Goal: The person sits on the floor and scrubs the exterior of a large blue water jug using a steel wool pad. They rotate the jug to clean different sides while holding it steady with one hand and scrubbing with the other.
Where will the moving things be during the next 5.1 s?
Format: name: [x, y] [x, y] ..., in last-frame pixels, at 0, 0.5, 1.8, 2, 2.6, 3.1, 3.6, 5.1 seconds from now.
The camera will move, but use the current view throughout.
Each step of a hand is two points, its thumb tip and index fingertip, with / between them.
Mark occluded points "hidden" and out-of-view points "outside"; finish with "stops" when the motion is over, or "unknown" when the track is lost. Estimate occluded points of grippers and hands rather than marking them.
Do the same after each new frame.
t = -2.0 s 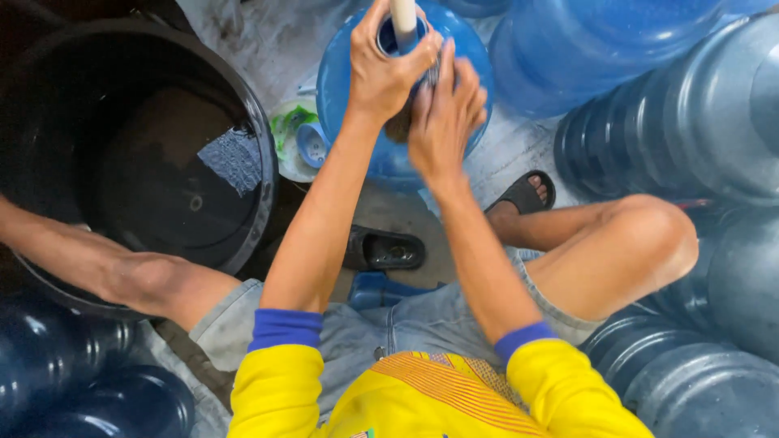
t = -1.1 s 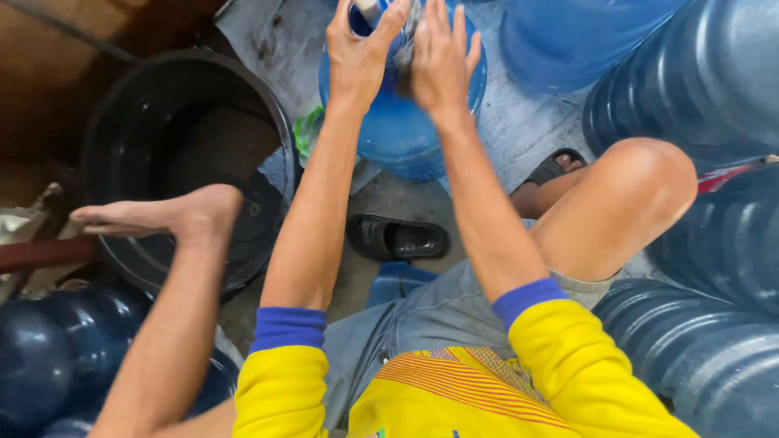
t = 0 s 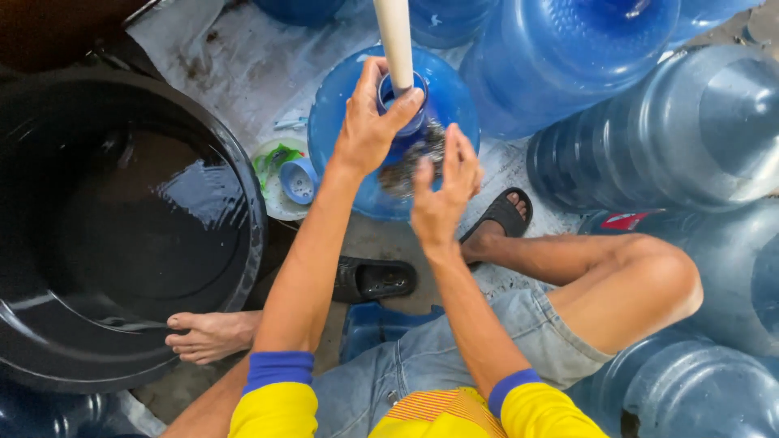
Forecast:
large blue water jug with white pole in its neck: [393, 131] [384, 126] [375, 131] [376, 132] [384, 135] [378, 133] [362, 138] [344, 139]
steel wool pad: [414, 164] [425, 170] [427, 154] [420, 182] [421, 163] [443, 185] [411, 165] [380, 141]
left hand: [418, 93]/[401, 82] [413, 92]/[399, 82] [414, 93]/[397, 86] [410, 97]/[389, 93] [417, 95]/[404, 87] [406, 94]/[399, 88] [355, 154]/[348, 138] [363, 93]/[382, 75]
right hand: [420, 160]/[447, 128] [431, 128]/[433, 111] [430, 112]/[431, 116] [424, 130]/[426, 137] [432, 121]/[430, 125] [459, 148]/[460, 141] [442, 155]/[430, 139] [356, 113]/[369, 82]

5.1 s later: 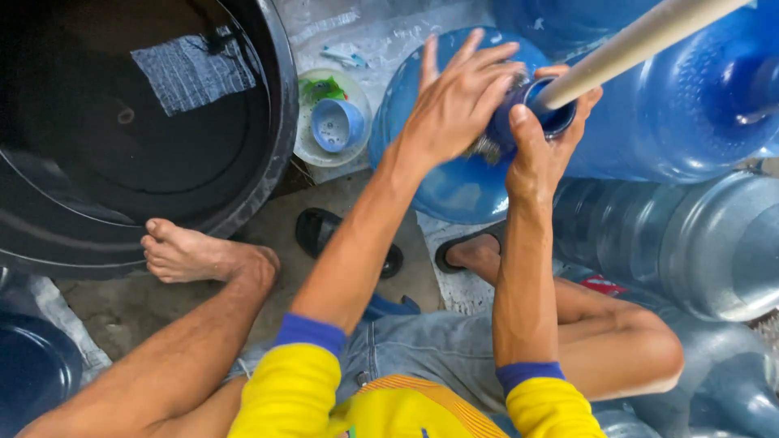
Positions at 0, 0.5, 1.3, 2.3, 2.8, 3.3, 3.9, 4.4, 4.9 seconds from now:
large blue water jug with white pole in its neck: [472, 127] [454, 138] [479, 148] [485, 172] [466, 172] [480, 140] [479, 144] [490, 144] [523, 130]
steel wool pad: [487, 140] [483, 145] [431, 133] [490, 94] [430, 83] [439, 166] [428, 138] [419, 115] [482, 161]
left hand: [504, 83]/[524, 70] [495, 91]/[506, 82] [427, 110]/[433, 85] [510, 70]/[512, 57] [436, 92]/[438, 60] [442, 167]/[433, 131] [432, 133]/[416, 94] [420, 115]/[412, 75] [474, 146]/[472, 72]
right hand: [518, 110]/[540, 80] [511, 116]/[531, 87] [577, 152]/[604, 131] [542, 177]/[565, 150] [505, 148]/[522, 130] [514, 103]/[540, 93] [508, 103]/[528, 97] [504, 104]/[526, 93] [442, 176]/[465, 143]

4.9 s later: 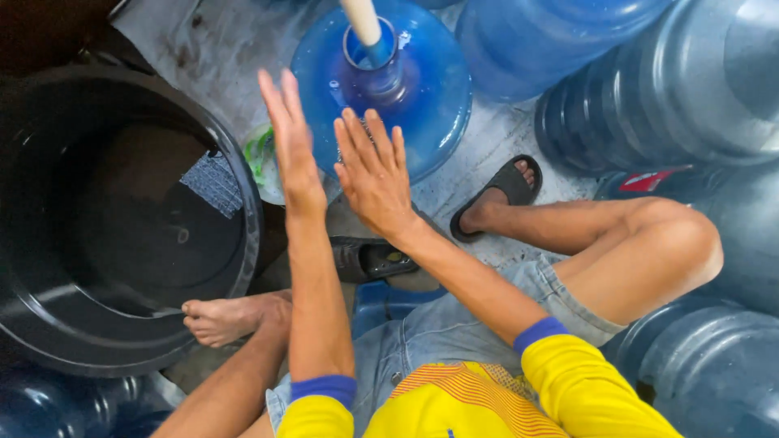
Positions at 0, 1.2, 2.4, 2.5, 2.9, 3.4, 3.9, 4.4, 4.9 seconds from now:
large blue water jug with white pole in its neck: [382, 91] [359, 99] [371, 96] [366, 97] [366, 86] [367, 97] [367, 100] [366, 95] [372, 96]
steel wool pad: [365, 136] [417, 116] hidden hidden hidden hidden hidden [445, 118] [421, 159]
left hand: [297, 135]/[277, 77] [409, 50]/[402, 34] [400, 29]/[368, 27] [398, 34]/[366, 22] [395, 28]/[360, 33] [406, 40]/[368, 32] [399, 50]/[356, 13] [386, 52]/[368, 41] [389, 61]/[374, 39]
right hand: [339, 167]/[337, 130] [434, 97]/[445, 61] [424, 148]/[426, 114] [448, 123]/[451, 92] [444, 139]/[445, 105] [421, 154]/[414, 121] [440, 137]/[445, 110] [442, 92]/[450, 58] [446, 111]/[454, 77]

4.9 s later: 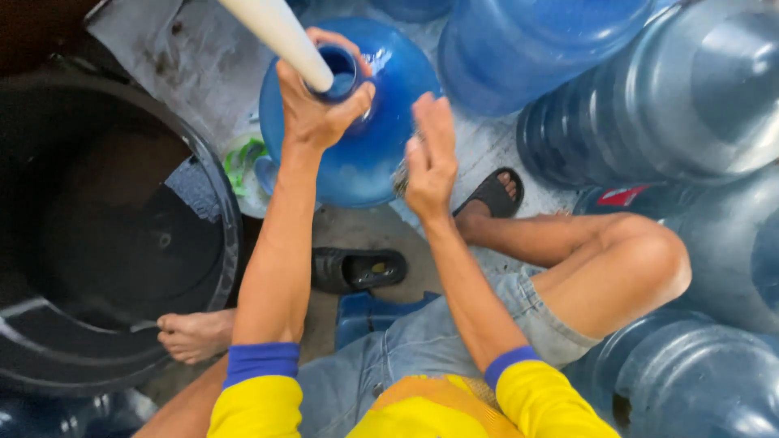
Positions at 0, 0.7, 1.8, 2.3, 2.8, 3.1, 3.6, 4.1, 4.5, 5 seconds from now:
large blue water jug with white pole in its neck: [353, 112] [358, 127] [295, 94] [293, 99] [317, 119] [310, 97] [304, 113] [336, 118] [338, 105] [335, 117]
steel wool pad: [404, 174] [444, 133] [358, 144] [406, 109] [390, 88] [332, 168] [382, 154] [398, 162] [414, 95] [418, 140]
left hand: [367, 81]/[351, 60] [364, 104]/[342, 76] [238, 9]/outside [275, 81]/[230, 35] [234, 52]/[221, 68] [205, 24]/[193, 49] [234, 101]/[211, 89] [234, 96]/[225, 94] [228, 81]/[220, 82] [232, 92]/[217, 89]
right hand: [428, 126]/[435, 93] [445, 96]/[441, 69] [378, 113]/[393, 78] [417, 82]/[418, 52] [390, 47]/[387, 18] [334, 164]/[355, 129] [391, 144]/[400, 106] [405, 152]/[410, 112] [413, 66]/[411, 44] [418, 113]/[417, 78]

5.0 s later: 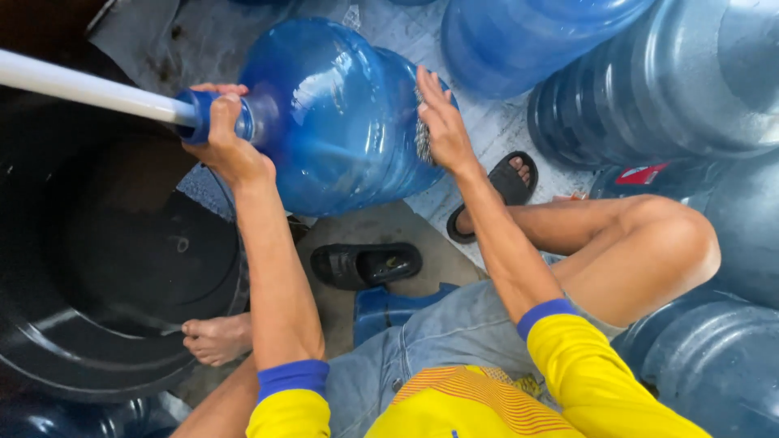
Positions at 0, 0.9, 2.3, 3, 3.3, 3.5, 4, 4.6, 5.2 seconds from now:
large blue water jug with white pole in its neck: [337, 117] [340, 127] [341, 126] [345, 134] [344, 131] [342, 130] [343, 133] [342, 127] [342, 102]
steel wool pad: [424, 134] [434, 131] [421, 139] [418, 135] [414, 111] [415, 183] [425, 148] [422, 166] [427, 204]
left hand: [231, 98]/[216, 96] [242, 112]/[224, 106] [244, 123]/[227, 113] [250, 131]/[231, 120] [240, 121]/[234, 115] [245, 123]/[228, 113] [245, 136]/[234, 124] [236, 119]/[220, 116] [202, 85]/[180, 90]
right hand: [422, 106]/[420, 69] [418, 118]/[451, 89] [419, 121]/[415, 107] [409, 105]/[401, 97] [406, 90]/[397, 76] [411, 167]/[413, 148] [422, 133]/[421, 117] [423, 145]/[421, 126] [436, 175]/[427, 165]

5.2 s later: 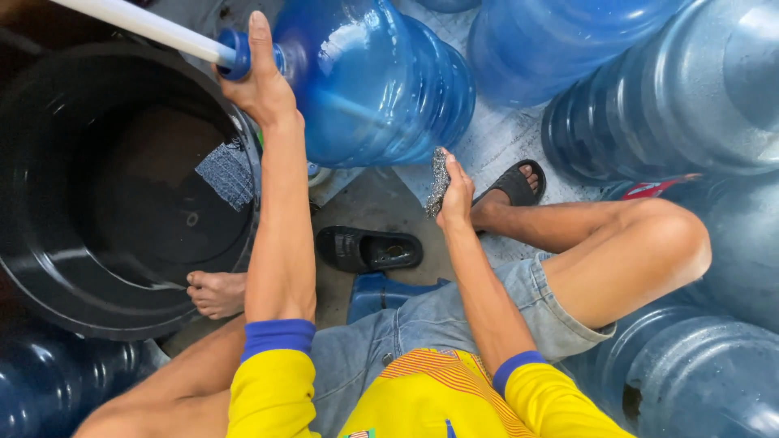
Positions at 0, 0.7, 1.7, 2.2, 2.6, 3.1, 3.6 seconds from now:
large blue water jug with white pole in its neck: [371, 79] [385, 68] [384, 59] [384, 59] [384, 59] [384, 59] [396, 61]
steel wool pad: [438, 180] hidden [265, 155] [258, 161] [281, 197] [268, 172] hidden
small blue plastic cup: hidden [294, 159] [290, 151] [283, 161] [299, 206] [320, 195] [289, 39]
left hand: [255, 25]/[233, 34] [371, 51]/[331, 13] [313, 165]/[298, 144] [309, 182]/[296, 158] [338, 230]/[338, 211] [340, 217]/[343, 200] [303, 38]/[312, 66]
right hand: [450, 156]/[443, 148] [360, 168]/[346, 181] [433, 164]/[424, 163] [341, 173]/[341, 158] [290, 195]/[292, 181] [307, 143]/[297, 133] [341, 1]/outside

